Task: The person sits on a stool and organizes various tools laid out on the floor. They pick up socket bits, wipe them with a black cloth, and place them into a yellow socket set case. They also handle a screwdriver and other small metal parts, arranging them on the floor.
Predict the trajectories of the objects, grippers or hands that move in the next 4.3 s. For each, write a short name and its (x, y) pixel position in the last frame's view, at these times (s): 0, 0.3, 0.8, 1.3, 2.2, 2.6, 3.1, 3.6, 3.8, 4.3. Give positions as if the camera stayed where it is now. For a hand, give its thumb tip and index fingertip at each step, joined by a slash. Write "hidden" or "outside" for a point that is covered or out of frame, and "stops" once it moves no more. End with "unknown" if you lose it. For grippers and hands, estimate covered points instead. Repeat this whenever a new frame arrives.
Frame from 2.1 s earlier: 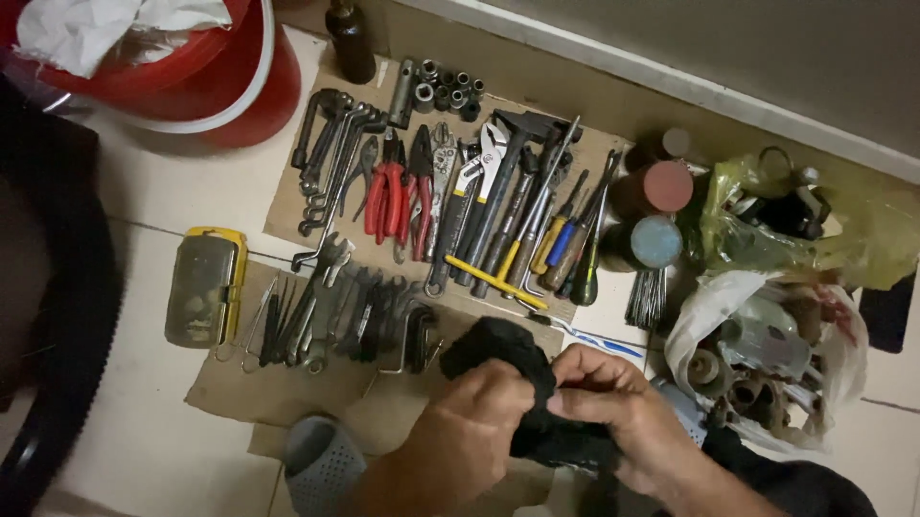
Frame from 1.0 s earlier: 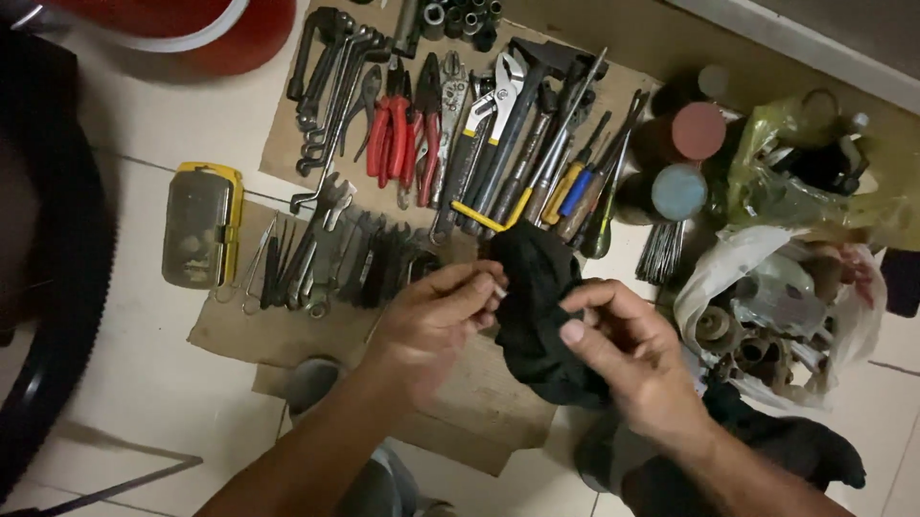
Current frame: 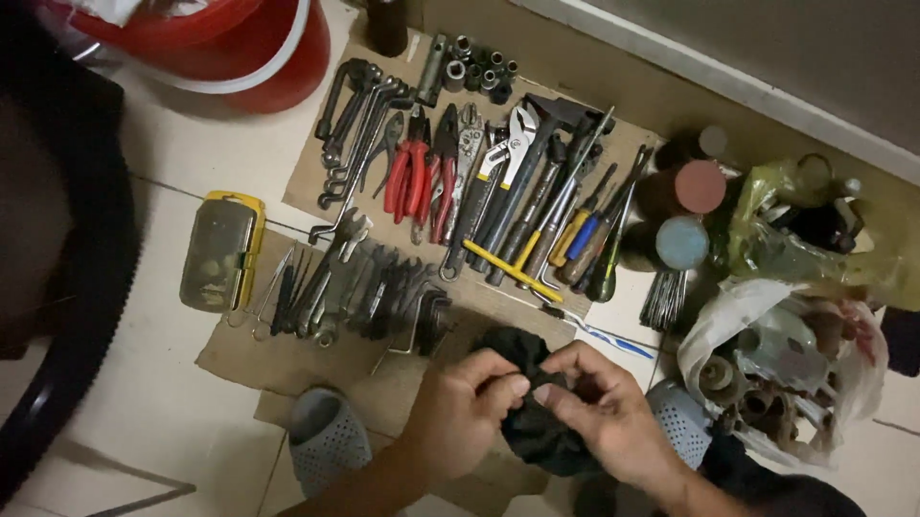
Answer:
black wiping cloth: (538, 405) (541, 431) (565, 440) (530, 430) (543, 420) stops
small metal bit: hidden hidden hidden (502, 380) hidden hidden (518, 92) (524, 99) (527, 102) (533, 108)
left hand: (516, 389)/(516, 390) (518, 393)/(523, 380) (527, 404)/(523, 401) (491, 373)/(486, 391) (442, 371)/(439, 384) (443, 362)/(447, 363) (420, 364)/(420, 360) (398, 353)/(396, 350) (316, 311)/(295, 286) (268, 274)/(199, 226)
right hand: (546, 399)/(542, 379) (553, 397)/(540, 379) (555, 416)/(547, 408) (514, 409)/(506, 366) (499, 335)/(495, 321) (550, 179)/(553, 163) (531, 106)/(535, 91) (527, 126)/(529, 112) (524, 126)/(527, 112) (515, 120)/(521, 105)

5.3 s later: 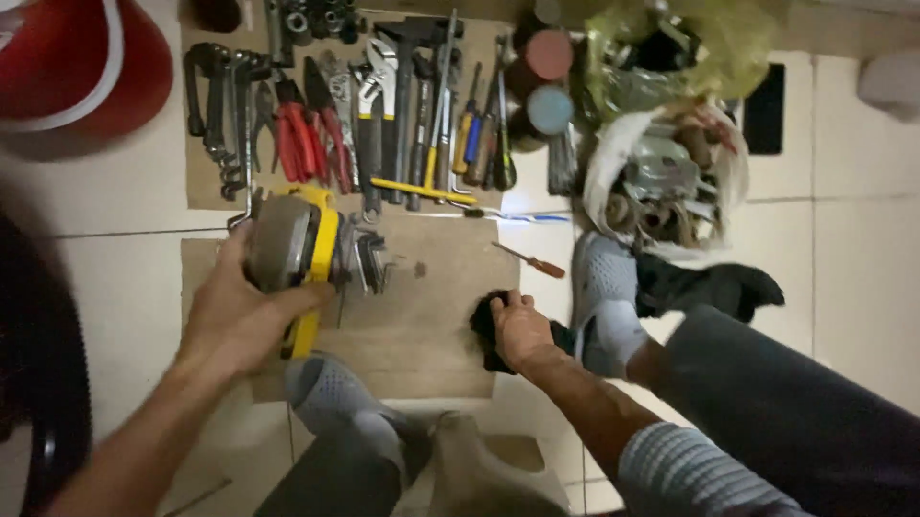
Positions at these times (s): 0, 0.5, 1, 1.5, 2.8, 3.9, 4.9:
black wiping cloth: (503, 333) (556, 405) stops
yellow socket set case: (293, 266) (541, 306) (549, 318) (562, 322) (524, 303) (525, 297) (541, 308)
left hand: (324, 301)/(264, 228) (596, 356)/(540, 291) (515, 320)/(466, 307) (395, 342)/(436, 314) (476, 344)/(496, 310) (494, 363)/(469, 327) (532, 364)/(498, 314)
right hand: (511, 331)/(502, 312) (587, 282)/(531, 263) (602, 272)/(551, 272) (637, 277)/(581, 263) (543, 294)/(545, 259) (537, 312)/(548, 310) (542, 319)/(556, 318)

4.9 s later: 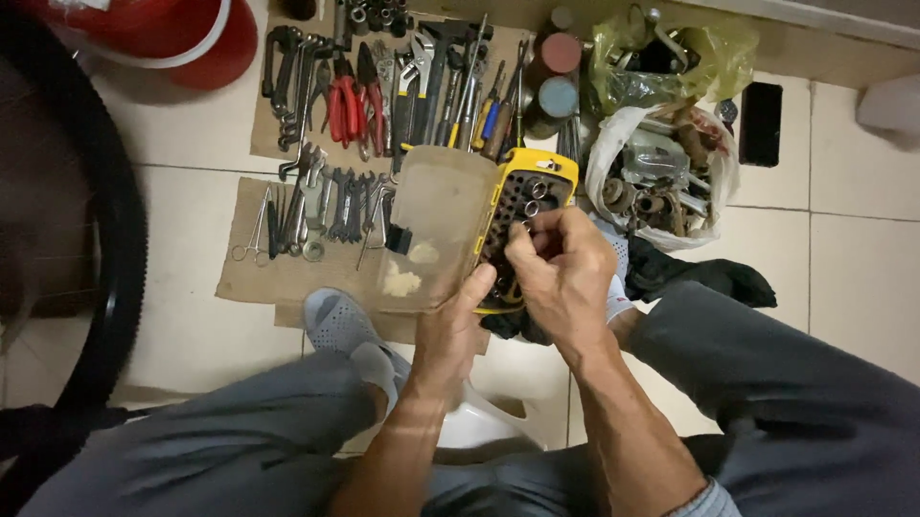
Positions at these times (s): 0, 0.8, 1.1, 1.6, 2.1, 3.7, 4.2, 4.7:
black wiping cloth: (512, 326) (512, 326) (512, 326) (490, 293) stops
yellow socket set case: (517, 227) (509, 230) (502, 235) (443, 275) (434, 278) (413, 277) stops
small gray metal pliers: (319, 90) (319, 90) (319, 90) (319, 90) (319, 90) (319, 90) (317, 95) (339, 117)
left hand: (499, 273)/(478, 232) (463, 255)/(483, 240) (462, 253)/(480, 243) (424, 281)/(433, 283) (418, 281)/(428, 286) (467, 335)/(397, 302) unknown
right hand: (514, 234)/(527, 234) (532, 216)/(554, 189) (534, 217)/(547, 200) (495, 272)/(502, 266) (477, 252)/(487, 248) (292, 104)/(301, 100) (308, 96)/(306, 95) (331, 115)/(341, 112)

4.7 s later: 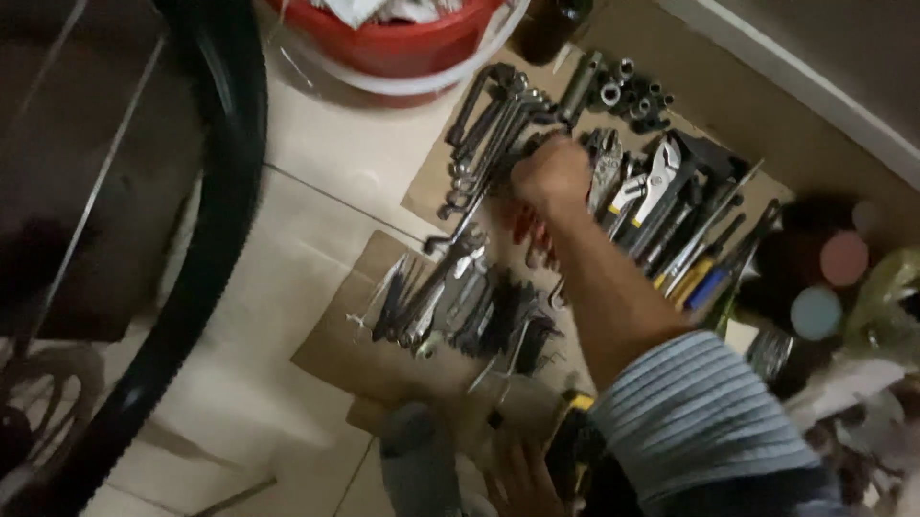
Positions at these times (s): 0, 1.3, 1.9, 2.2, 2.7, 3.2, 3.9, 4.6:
yellow socket set case: (572, 442) (572, 442) (572, 442) (572, 442) (580, 425) (587, 431) (586, 440) (593, 443)
small gray metal pliers: (529, 149) (670, 461) (620, 418) hidden hidden hidden hidden hidden
yellow and black screwdriver handle: (575, 432) (575, 432) (575, 432) (575, 432) (564, 428) (568, 434) (578, 459) (621, 470)
left hand: (543, 470)/(533, 451) (619, 491)/(634, 509) (568, 479)/(553, 419) (556, 481)/(551, 413) (557, 471)/(548, 400) (555, 476)/(552, 402) (556, 463)/(559, 404) (579, 463)/(560, 440)
right hand: (540, 164)/(549, 161) outside/(721, 507) (619, 452)/(641, 442) (592, 446)/(606, 418) (578, 426)/(586, 393) (578, 421)/(590, 402) (582, 450)/(605, 422) (642, 474)/(659, 437)

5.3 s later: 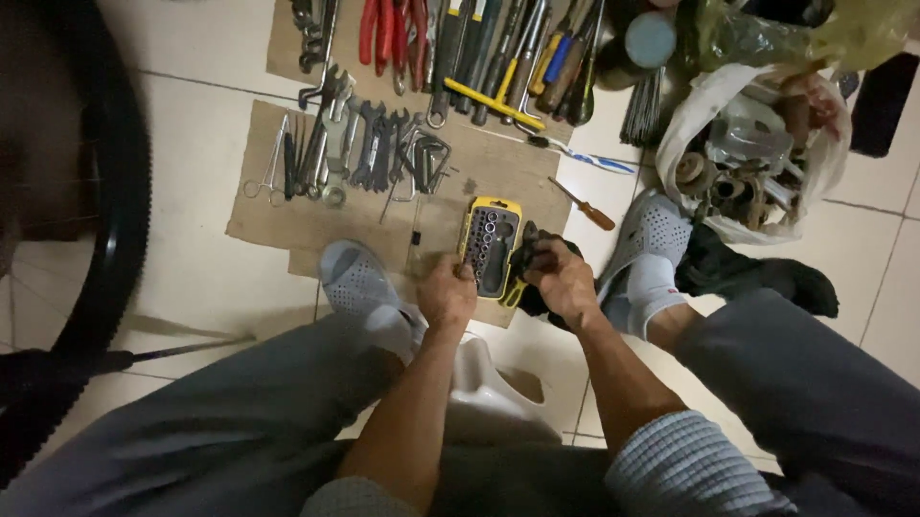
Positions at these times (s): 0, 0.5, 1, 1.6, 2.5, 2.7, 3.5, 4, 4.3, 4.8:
black wiping cloth: (543, 280) (543, 280) (543, 280) (543, 280) (543, 280) (543, 280) (543, 280) (561, 234) stops
yellow and black screwdriver handle: (520, 283) (524, 263) (533, 232) (546, 237) (535, 272) (536, 276) (503, 283) stops
left hand: (468, 265)/(460, 262) (534, 279)/(515, 251) (531, 242)/(523, 215) (415, 193)/(416, 194) (408, 155)/(406, 154) (447, 181)/(445, 188) (469, 213)/(459, 211) (491, 215)/(481, 202) stops
right hand: (522, 270)/(530, 247) (533, 257)/(541, 215) (520, 246)/(531, 204) (542, 226)/(547, 222) (523, 264)/(534, 261) (520, 265)/(528, 262) (513, 299)/(523, 278) (530, 286)/(545, 274) (559, 275)/(568, 265) (555, 270)/(569, 267)

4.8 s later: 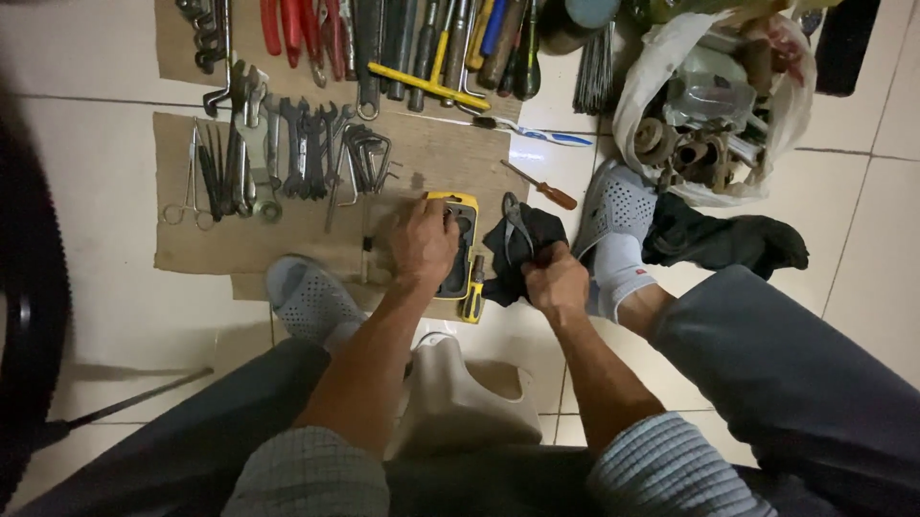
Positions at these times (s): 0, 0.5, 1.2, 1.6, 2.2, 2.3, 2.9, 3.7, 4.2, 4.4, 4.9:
black wiping cloth: (520, 251) (519, 255) (510, 251) (482, 296) stops
small gray metal pliers: (513, 223) (513, 223) (513, 223) (513, 223) (505, 229) (508, 233) (486, 251) (443, 345) (428, 357) (418, 360) (432, 348)
left hand: (451, 218)/(442, 204) (457, 250)/(417, 212) (464, 260)/(414, 209) (469, 259)/(409, 212) (468, 254)/(409, 209) (467, 254)/(408, 210) (443, 284)/(409, 208) (421, 273)/(411, 205) (416, 272)/(412, 205) (415, 274)/(413, 206) (410, 265)/(413, 205)
right hand: (527, 266)/(542, 259) (553, 245)/(562, 245) (510, 259)/(535, 252) (517, 252)/(529, 245) (517, 239)/(522, 237) (518, 235)/(531, 241) (514, 233)/(526, 231) (448, 302)/(452, 312) (439, 313)/(441, 323) (436, 312)/(436, 328) (446, 298)/(452, 322)

